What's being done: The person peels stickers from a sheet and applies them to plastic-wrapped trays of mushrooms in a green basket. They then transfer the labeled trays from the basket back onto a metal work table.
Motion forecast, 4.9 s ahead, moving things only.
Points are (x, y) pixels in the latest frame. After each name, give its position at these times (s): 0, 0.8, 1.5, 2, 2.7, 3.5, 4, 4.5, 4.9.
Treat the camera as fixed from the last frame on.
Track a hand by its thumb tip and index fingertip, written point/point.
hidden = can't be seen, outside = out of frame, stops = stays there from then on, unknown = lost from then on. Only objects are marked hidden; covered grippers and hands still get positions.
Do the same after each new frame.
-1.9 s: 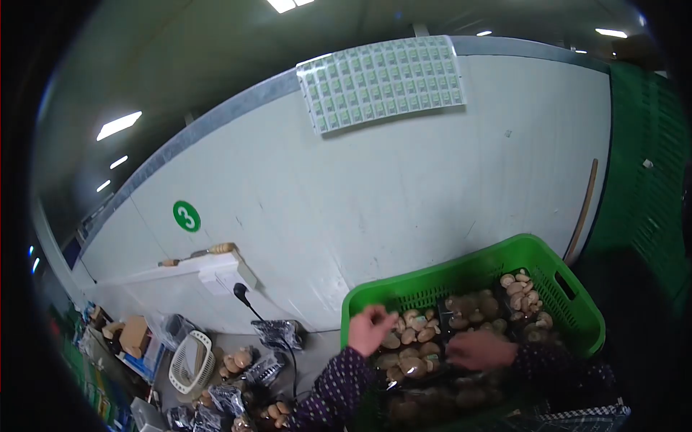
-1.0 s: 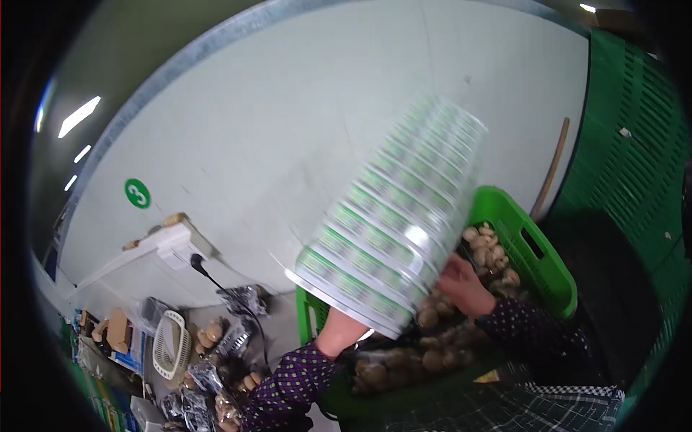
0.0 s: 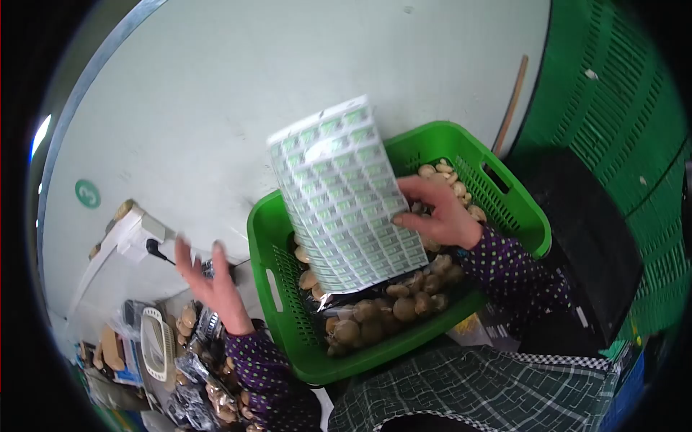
sheet of green and white stickers: (346, 200) (344, 263) (348, 266) (269, 236) (320, 250) (331, 260) (283, 268) (327, 266) (326, 270)
small green sticker: hidden hidden hidden (355, 303) (372, 317) stops
left hand: (221, 245)/(190, 236) (302, 230)/(312, 222) (295, 216)/(304, 222) (196, 209)/(193, 204) (268, 206)/(276, 219) (285, 203)/(287, 223) (178, 223)/(179, 238) (273, 209)/(274, 223) (292, 218)/(286, 232)
right hand: (397, 217)/(386, 184) (334, 218)/(321, 183) (334, 208)/(323, 201) (375, 299)/(377, 299) (330, 210)/(320, 190) (326, 217)/(314, 201) (400, 177)/(400, 176) (357, 197)/(355, 176) (334, 238)/(324, 212)

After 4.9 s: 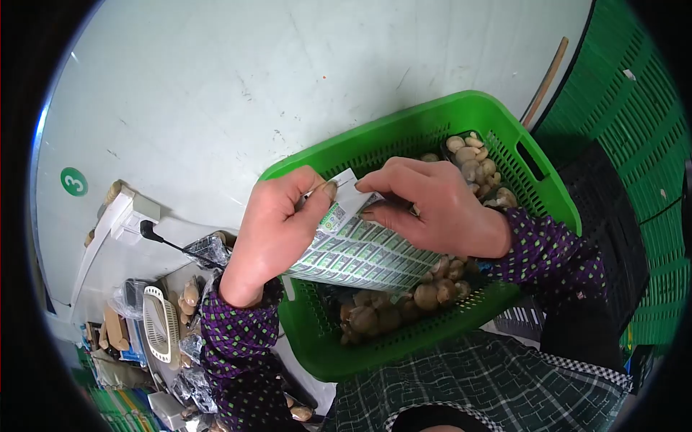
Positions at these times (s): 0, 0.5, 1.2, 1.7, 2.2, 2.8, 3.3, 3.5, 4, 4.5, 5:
sheet of green and white stickers: (357, 243) (319, 251) (336, 244) (342, 248) (336, 239) (339, 241) (346, 244) (341, 238) (324, 243) (316, 246) (295, 232)
small green sticker: hidden (450, 185) hidden hidden hidden hidden (455, 208) (455, 208) (455, 208) (455, 208) hidden
left hand: (327, 190)/(320, 204) (237, 190)/(238, 209) (302, 179)/(299, 197) (274, 179)/(274, 197) (285, 178)/(287, 193) (304, 181)/(300, 198) (285, 182)/(280, 203) (281, 177)/(277, 195) (271, 184)/(270, 204) (233, 190)/(237, 201) (195, 198)/(201, 209)
right hand: (376, 212)/(368, 185) (451, 184)/(450, 182) (363, 221)/(352, 193) (432, 212)/(434, 204) (474, 229)/(476, 216) (383, 225)/(383, 210) (474, 147)/(468, 144) (464, 145)/(456, 139) (373, 232)/(354, 208) (487, 181)/(484, 181) (504, 200)/(492, 183)

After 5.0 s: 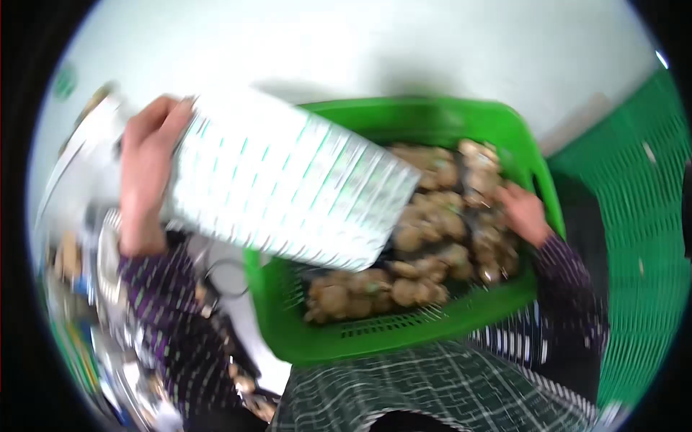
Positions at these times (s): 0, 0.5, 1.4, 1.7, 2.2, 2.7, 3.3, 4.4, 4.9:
sheet of green and white stickers: (287, 184) (216, 226) (202, 239) stops
wrapped mushroom tray: hidden (194, 377) (119, 339) (238, 257) (310, 175) (287, 201) hidden (287, 165) (287, 165)
wrapped mushroom tray: hidden hidden hidden hidden (166, 388) (177, 381) (160, 343) (321, 226) hidden
wrapped mushroom tray: hidden hidden hidden hidden hidden hidden hidden (172, 380) (158, 385)
left hand: (181, 111)/(184, 128) (167, 264)/(172, 269) (109, 375)/(101, 368) (134, 309)/(135, 288) (182, 372)/(174, 369) (197, 387)/(171, 358) (171, 354)/(139, 352) (184, 396)/(182, 407) (158, 390)/(161, 388)
right hand: (505, 213)/(500, 193) (390, 216)/(369, 197) (138, 308)/(100, 265) (192, 245)/(193, 222) (291, 158)/(288, 138) (284, 227)/(257, 207) (189, 353)/(140, 302) (342, 207)/(352, 178) (185, 394)/(165, 368)

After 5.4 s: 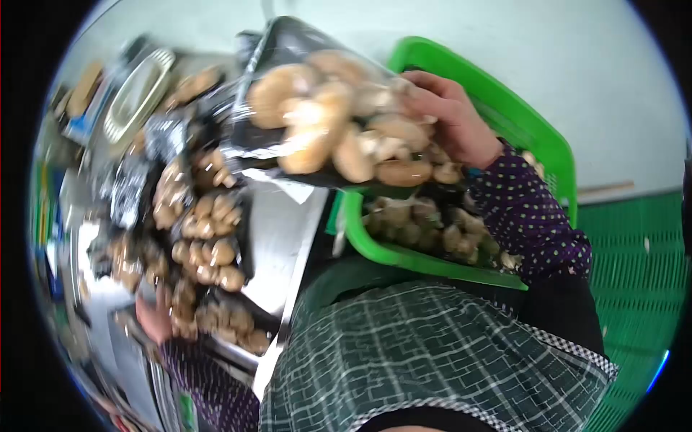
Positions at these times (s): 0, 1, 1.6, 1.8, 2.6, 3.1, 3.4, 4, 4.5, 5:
wrapped mushroom tray: hidden hidden (409, 135) hidden hidden hidden hidden (382, 105) stops
wrapped mushroom tray: (330, 119) (370, 174) stops
wrapped mushroom tray: (178, 302) (501, 123) (478, 129) (477, 125) hidden hidden hidden (478, 113) (467, 106) (464, 98)
wrapped mushroom tray: (211, 262) (211, 262) (211, 262) (211, 262) (178, 233) (170, 201) (415, 59) (483, 159) (476, 139) (476, 139)
wrapped mushroom tray: (236, 322) (236, 322) (236, 322) (236, 322) (236, 322) (236, 322) (210, 283) (222, 264) (169, 222) (459, 187)
left hand: (163, 291)/(145, 285) (502, 124)/(498, 85) (441, 198)/(460, 143) (429, 149)/(433, 96) (162, 227)/(154, 236) (165, 238)/(154, 225) (182, 263)/(185, 272) (217, 249)/(194, 247) (145, 188)/(136, 189) (495, 186)/(474, 157)
right hand: (402, 93)/(384, 92) (524, 160)/(531, 106) (501, 134)/(500, 141) (510, 133)/(505, 132) (211, 228)/(198, 192) (187, 153)/(194, 125) (457, 47)/(445, 47) (497, 152)/(492, 157) (464, 106)/(477, 90) (488, 103)/(491, 92)

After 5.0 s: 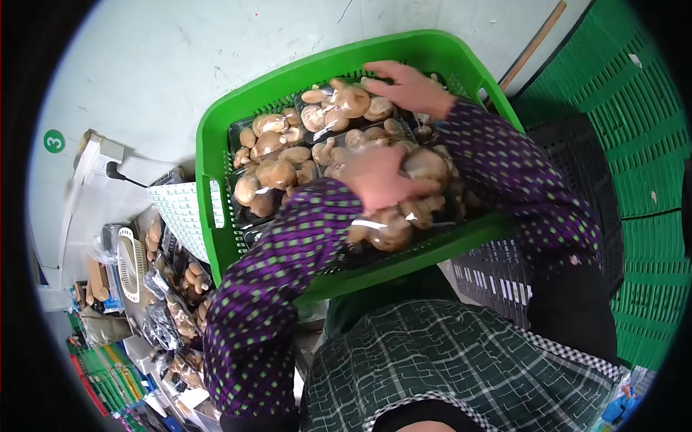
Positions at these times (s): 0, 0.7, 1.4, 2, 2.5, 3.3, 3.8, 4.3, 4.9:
sheet of green and white stickers: (182, 216) (182, 216) (182, 216) (182, 216) (182, 216) (182, 216) (182, 216) (182, 216) (198, 236)
wrapped mushroom tray: (402, 203) hidden hidden hidden (399, 229) stops
wrapped mushroom tray: (192, 328) (192, 328) (159, 320) (192, 304) (438, 82) (432, 99) (429, 107) stops
wrapped mushroom tray: (220, 375) (220, 375) (220, 375) (201, 372) (190, 354) (458, 139) (484, 188) (470, 192) (424, 219)
left hand: (429, 190)/(393, 164) (347, 221)/(316, 178) (184, 336)/(156, 333) (199, 365)/(182, 368) (151, 366)/(140, 365) (393, 208)/(419, 163) (355, 192)/(328, 136) (354, 152)/(310, 117) (157, 225)/(145, 225)
right hand: (367, 91)/(368, 70) (426, 121)/(413, 106) (164, 287)/(169, 280) (174, 304)/(174, 276) (443, 67)/(444, 53) (465, 110)/(459, 96) (476, 160)/(469, 151) (463, 146)/(462, 121) (400, 145)/(392, 116)

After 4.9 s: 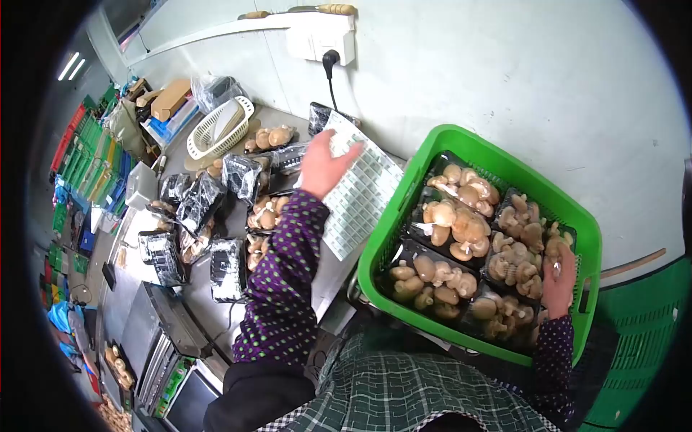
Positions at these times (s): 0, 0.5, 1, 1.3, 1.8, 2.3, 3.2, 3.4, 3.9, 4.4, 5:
sheet of green and white stickers: (357, 189) (347, 196) (356, 157) (347, 165) (349, 206) (346, 225) (359, 240) (346, 229) (352, 227) (364, 235) (377, 232)
small green sticker: hidden hidden hidden hidden hidden hidden (422, 216) (500, 202) hidden hidden hidden
left hand: (360, 147)/(334, 131) (325, 151)/(325, 144) (301, 122)/(313, 73) (277, 116)/(284, 99) (310, 105)/(323, 110) (317, 124)/(328, 130) (333, 139)/(342, 146) (329, 138)/(337, 145) (333, 131)/(344, 136) (347, 141)/(357, 148) (361, 149)/(363, 158)
right hand: (551, 264)/(562, 246) (464, 256)/(473, 231) (413, 166)/(418, 148) (411, 177)/(410, 170) (411, 192)/(415, 171) (404, 212)/(405, 191) (433, 221)/(440, 215) (505, 201)/(505, 203) (469, 192)/(477, 189) (424, 228)/(427, 206) (427, 227)/(428, 209)

